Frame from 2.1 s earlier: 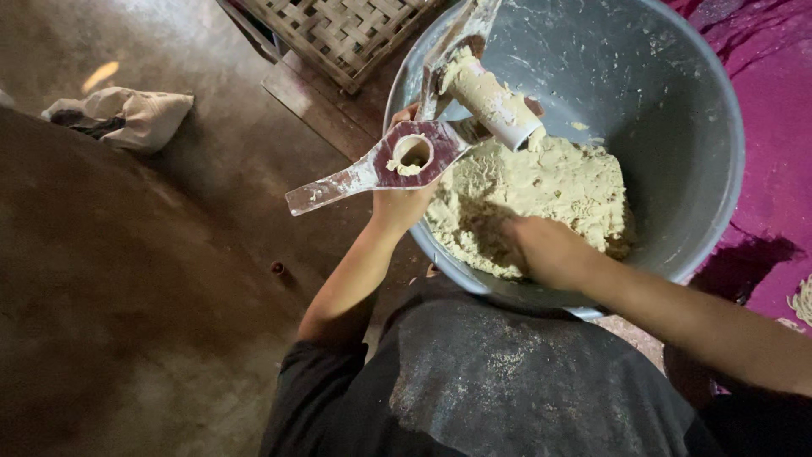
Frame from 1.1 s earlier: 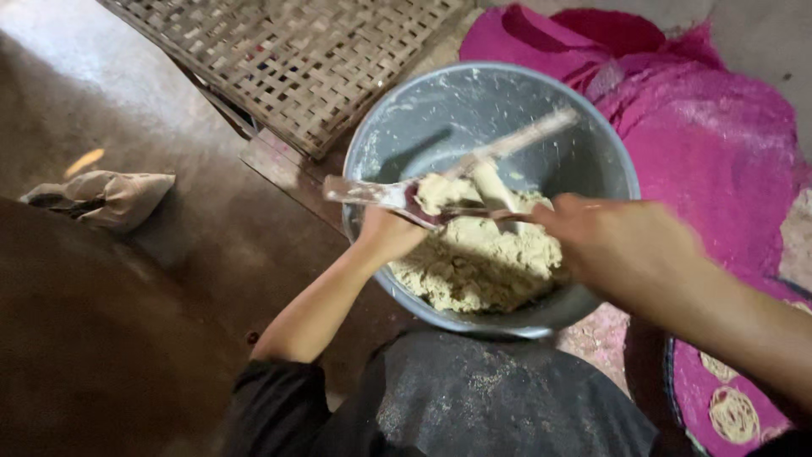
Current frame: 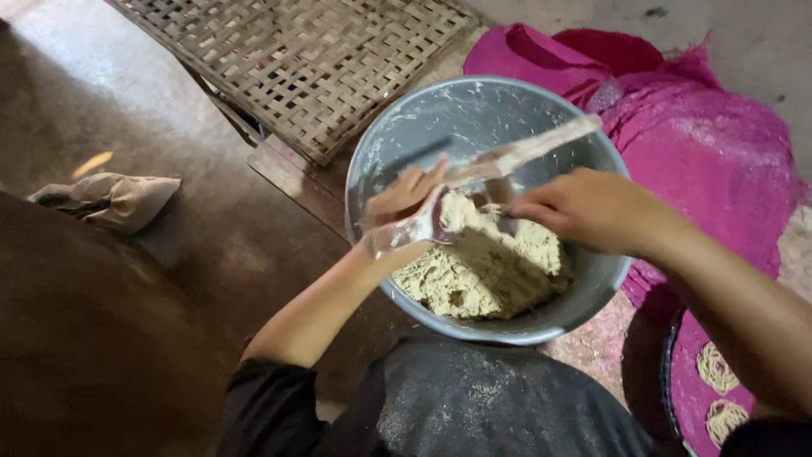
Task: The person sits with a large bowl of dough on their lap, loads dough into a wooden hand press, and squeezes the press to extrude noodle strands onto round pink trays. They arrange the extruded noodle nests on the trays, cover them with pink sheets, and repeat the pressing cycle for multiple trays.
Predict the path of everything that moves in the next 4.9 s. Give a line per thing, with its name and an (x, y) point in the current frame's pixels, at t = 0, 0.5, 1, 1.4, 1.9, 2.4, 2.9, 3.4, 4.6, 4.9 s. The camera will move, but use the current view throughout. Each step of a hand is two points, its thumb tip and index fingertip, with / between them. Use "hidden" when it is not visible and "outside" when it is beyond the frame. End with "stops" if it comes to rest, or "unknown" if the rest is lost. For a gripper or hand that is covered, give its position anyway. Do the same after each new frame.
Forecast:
wooden noodle hand press: (438, 213) (440, 217) (428, 191) (405, 165) (407, 163) (446, 211) (435, 203) (520, 211) (531, 264) (762, 381)
thin wooden spatula: (507, 213) (508, 223) (419, 165) (457, 200) (456, 211) (515, 225) (524, 224) hidden hidden (457, 256)
left hand: (445, 214)/(441, 169) (447, 227)/(454, 189) (444, 200)/(430, 159) (415, 171)/(403, 132) (415, 177)/(409, 136) (456, 225)/(452, 173) (433, 216)/(440, 166) (484, 268)/(502, 248) (530, 288)/(548, 238) (704, 328)/(711, 262)
right hand: (516, 218)/(511, 214) (555, 235)/(546, 225) (494, 222)/(459, 168) (502, 246)/(480, 198) (476, 240)/(469, 204) (495, 227)/(488, 216) (493, 223)/(493, 215) (595, 186)/(570, 128) (598, 357)/(542, 299) outside/(726, 406)

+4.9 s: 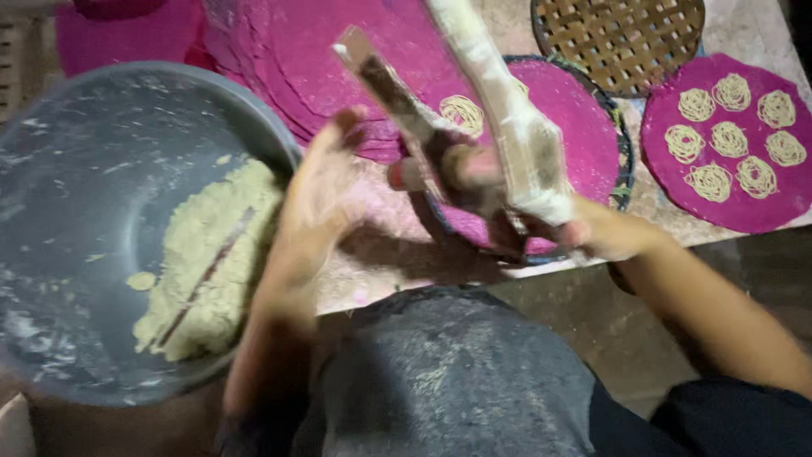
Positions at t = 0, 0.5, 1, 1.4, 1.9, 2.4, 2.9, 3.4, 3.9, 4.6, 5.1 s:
wooden noodle hand press: (495, 165) (607, 170) (560, 136) (565, 122) (572, 114) (594, 106) (650, 168) (655, 148) (663, 133) (682, 120) (629, 95)
left hand: (359, 206)/(350, 117) (506, 98)/(534, 68) (455, 56)/(481, 47) (457, 41)/(486, 45) (470, 33)/(511, 37) (489, 145)/(488, 116) (561, 48)/(616, 49) (572, 64)/(590, 67) (580, 50)/(597, 53) (574, 128)/(560, 120) outside/(549, 19)
right hand: (575, 232)/(500, 199) (677, 185)/(603, 212) (613, 161)/(597, 204) (612, 147)/(613, 195) (617, 138)/(622, 181) (638, 135)/(616, 168) (690, 186)/(645, 218) (698, 167)/(698, 223) (706, 156)/(700, 205) (725, 147)/(702, 181) (668, 113)/(654, 162)

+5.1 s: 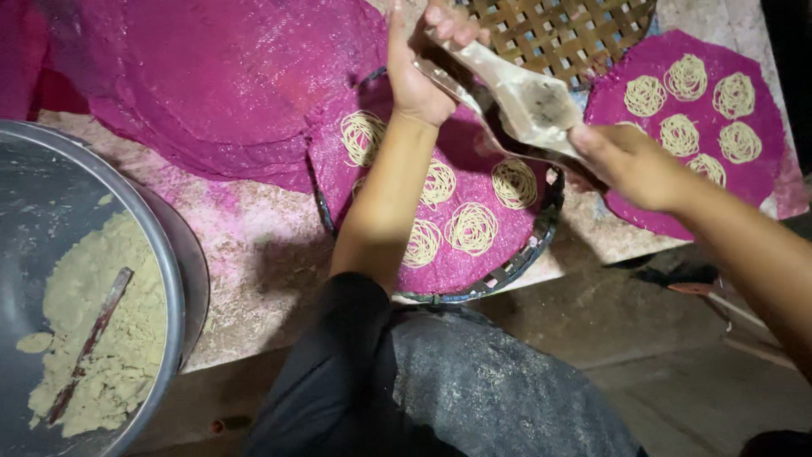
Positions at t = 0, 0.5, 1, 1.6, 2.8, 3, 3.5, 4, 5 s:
wooden noodle hand press: (530, 112) (520, 97) (526, 83) (552, 71) (504, 53) (514, 34) (528, 15) (580, 18) (614, 100)
left hand: outside/(429, 26) outside/(423, 19) outside (458, 97)/(452, 54) outside outside outside/(472, 22) (277, 138)/(259, 82) (364, 248)/(342, 220)
right hand: (575, 130)/(571, 176) (566, 113)/(567, 148) (572, 101)/(572, 137) (595, 104)/(587, 129) (542, 65)/(553, 107) (561, 52)/(571, 69) (557, 41)/(560, 69) (594, 43)/(569, 63) (600, 145)/(624, 129)

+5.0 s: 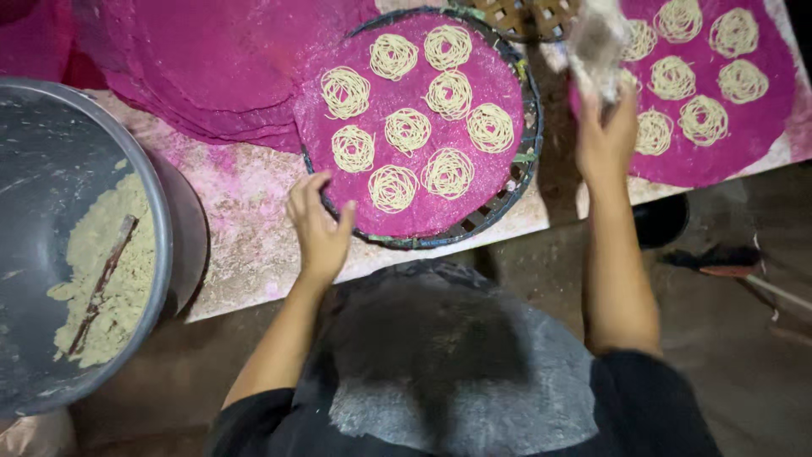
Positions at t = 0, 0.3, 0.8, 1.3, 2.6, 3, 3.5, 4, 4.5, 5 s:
wooden noodle hand press: (599, 44) outside outside (236, 45) stops
round pink mesh sheet with noodle nests: (409, 129) (409, 129) (409, 129) (409, 129) (435, 119) (420, 115) (416, 122) outside outside outside
left hand: (352, 206)/(329, 177) (339, 225)/(311, 204) (322, 217)/(300, 194) (327, 182)/(307, 158) (317, 183)/(294, 145) (330, 150)/(317, 144) (333, 104)/(319, 92) outside outside (252, 155)/(233, 143)
right hand: (589, 94)/(614, 75) outside outside (490, 50)/(498, 25) (516, 66)/(517, 61) (500, 67)/(499, 62) (504, 55)/(506, 51) outside outside (379, 76)/(369, 64)

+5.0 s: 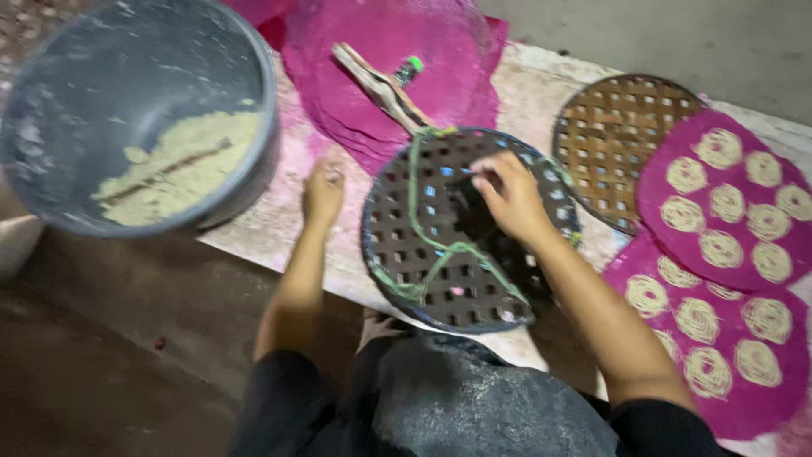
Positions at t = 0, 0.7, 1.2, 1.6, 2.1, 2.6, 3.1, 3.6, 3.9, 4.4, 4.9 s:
wooden noodle hand press: (387, 91) (394, 11) (634, 298) (705, 389) (611, 301) (317, 338) (144, 195) (49, 155) (38, 166) (57, 170) (49, 165)
thin wooden spatula: (165, 174) (165, 174) (165, 174) (165, 174) (165, 174) (165, 174) (173, 174) (180, 174) (180, 149) (176, 153) (162, 191)
plain round pink mesh sheet: (393, 57) (393, 57) (413, 73) (457, 187) (479, 215) (465, 204) stops
left hand: (345, 168)/(339, 151) (357, 142)/(365, 120) (380, 88)/(381, 90) (508, 239)/(513, 236) (530, 309)/(548, 248) (323, 305)/(348, 295) (121, 234)/(158, 219) (76, 153)/(57, 138) (67, 157)/(47, 145) (87, 165)/(65, 154) (77, 160)/(51, 141)
right hand: (475, 179)/(474, 167) (382, 62)/(396, 26) (571, 331)/(610, 312) (617, 379)/(668, 382) (579, 352)/(581, 335) (367, 341)/(380, 293) (216, 126)/(173, 115) (217, 180)/(221, 168) (225, 154)/(225, 147) (209, 163)/(218, 160) (193, 205)/(199, 197)

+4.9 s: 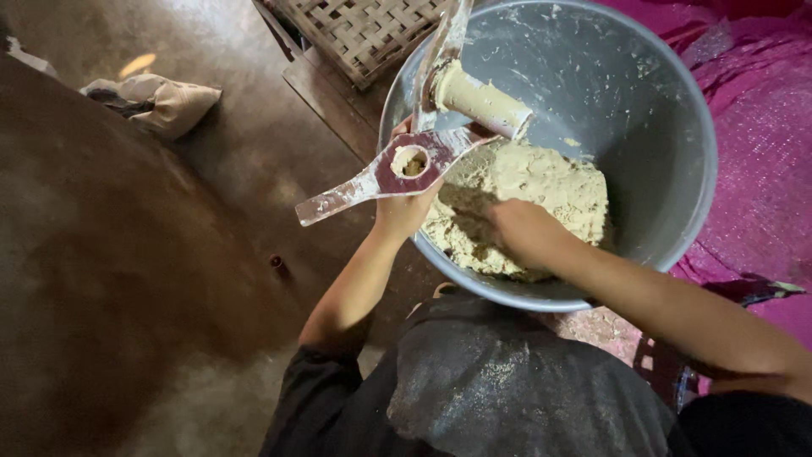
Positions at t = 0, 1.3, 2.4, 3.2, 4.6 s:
wooden noodle hand press: (412, 159) (497, 172) (452, 126) (489, 173) (583, 200)
thin wooden spatula: (480, 218) (614, 203) (510, 182) (590, 192) hidden
left hand: (445, 168)/(431, 138) (515, 195)/(528, 140) (461, 129)/(444, 82) (499, 188)/(494, 126) (557, 216)/(559, 179)
right hand: (489, 237)/(490, 227) (570, 202)/(563, 184) (523, 216)/(521, 184) (599, 212)/(576, 192) (671, 221)/(782, 158)

